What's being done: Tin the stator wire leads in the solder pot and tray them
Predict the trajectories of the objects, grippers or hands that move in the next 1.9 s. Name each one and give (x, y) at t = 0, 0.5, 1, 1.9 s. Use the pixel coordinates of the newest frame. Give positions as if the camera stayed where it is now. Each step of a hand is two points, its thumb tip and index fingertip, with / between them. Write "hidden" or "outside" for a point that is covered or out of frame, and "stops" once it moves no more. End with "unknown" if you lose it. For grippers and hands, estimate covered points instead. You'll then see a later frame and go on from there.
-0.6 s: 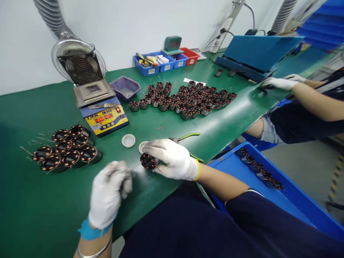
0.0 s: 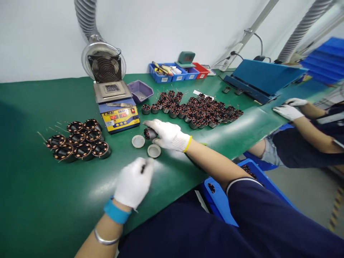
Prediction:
black stator with copper windings: (151, 133) (145, 133) (140, 124) (109, 67)
left hand: (146, 159)/(144, 169) (158, 169)/(152, 176) (158, 168)/(153, 175) (158, 168)/(154, 172)
right hand: (155, 140)/(145, 124) (149, 138)/(140, 128) (139, 125)/(137, 126) (109, 74)/(111, 62)

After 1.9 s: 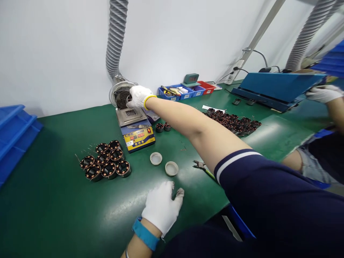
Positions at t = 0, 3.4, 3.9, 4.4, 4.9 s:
black stator with copper windings: (160, 128) (155, 192) (160, 196) (164, 193) (168, 190)
left hand: (178, 188)/(174, 192) (164, 173)/(169, 184) (153, 175)/(162, 177) unknown
right hand: (130, 104)/(131, 95) (176, 182)/(176, 182) (177, 189)/(179, 190) (203, 184)/(202, 187) (180, 196)/(171, 175)

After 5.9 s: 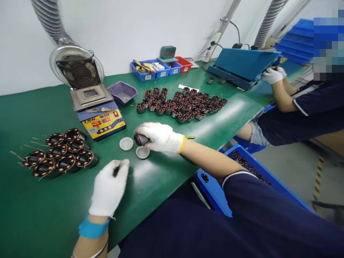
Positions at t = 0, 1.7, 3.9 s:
black stator with copper windings: (141, 138) (70, 73) hidden
left hand: (126, 161)/(127, 168) (131, 159)/(127, 157) (139, 164)/(131, 162)
right hand: (146, 144)/(135, 132) (78, 78)/(79, 81) (225, 143)/(236, 129)

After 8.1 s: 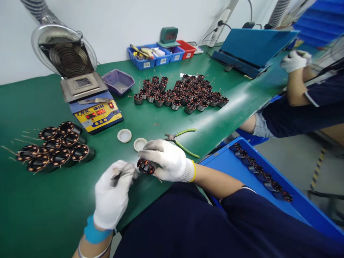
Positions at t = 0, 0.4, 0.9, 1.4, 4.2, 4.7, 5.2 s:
black stator with copper windings: (146, 166) (136, 131) (129, 127) (121, 118) hidden hidden hidden
black stator with copper windings: (176, 105) (176, 105) (176, 105) (176, 105) (176, 105) (155, 129) (120, 170)
left hand: (129, 167)/(128, 174) (138, 161)/(136, 172) (148, 165)/(147, 165) (148, 165)/(147, 160) (139, 160)/(133, 154) (139, 159)/(134, 152) (112, 151)/(124, 159)
right hand: (149, 164)/(136, 153) (138, 139)/(129, 124) (129, 135)/(122, 122) (118, 119)/(117, 119) (239, 150)/(257, 136) (173, 110)/(169, 102) (132, 171)/(130, 166)

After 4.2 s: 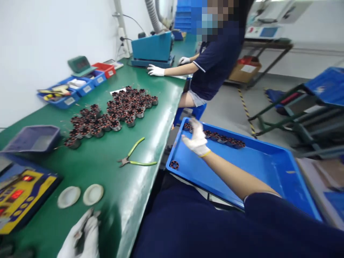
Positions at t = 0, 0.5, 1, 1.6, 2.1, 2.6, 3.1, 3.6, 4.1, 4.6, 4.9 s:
black stator with copper windings: (116, 125) (102, 166) (73, 252) outside outside (99, 238) (107, 199) (102, 193) (88, 176) (85, 175) (74, 172)
left hand: (94, 218)/(90, 212) (85, 223)/(82, 215) (27, 256)/(59, 244) outside outside outside/(69, 249) outside outside outside outside/(25, 256) outside/(38, 246)
right hand: (183, 135)/(186, 119) (110, 138)/(103, 132) outside/(65, 251) outside outside outside/(40, 245) (91, 220)/(62, 214) (82, 212)/(57, 207) (77, 193)/(65, 185) (73, 194)/(59, 185) (51, 192)/(57, 186)

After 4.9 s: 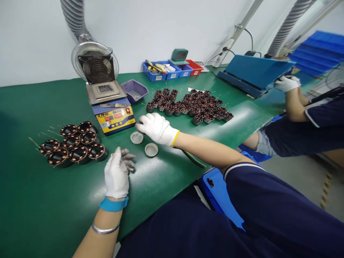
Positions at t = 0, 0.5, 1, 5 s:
black stator with copper windings: (141, 125) (114, 82) (107, 67) hidden
left hand: (121, 145)/(126, 151) (129, 147)/(134, 150) (131, 147)/(137, 151) (117, 176)/(87, 162)
right hand: (142, 127)/(140, 126) (113, 80)/(114, 81) (107, 72)/(107, 64) (234, 173)/(239, 157)

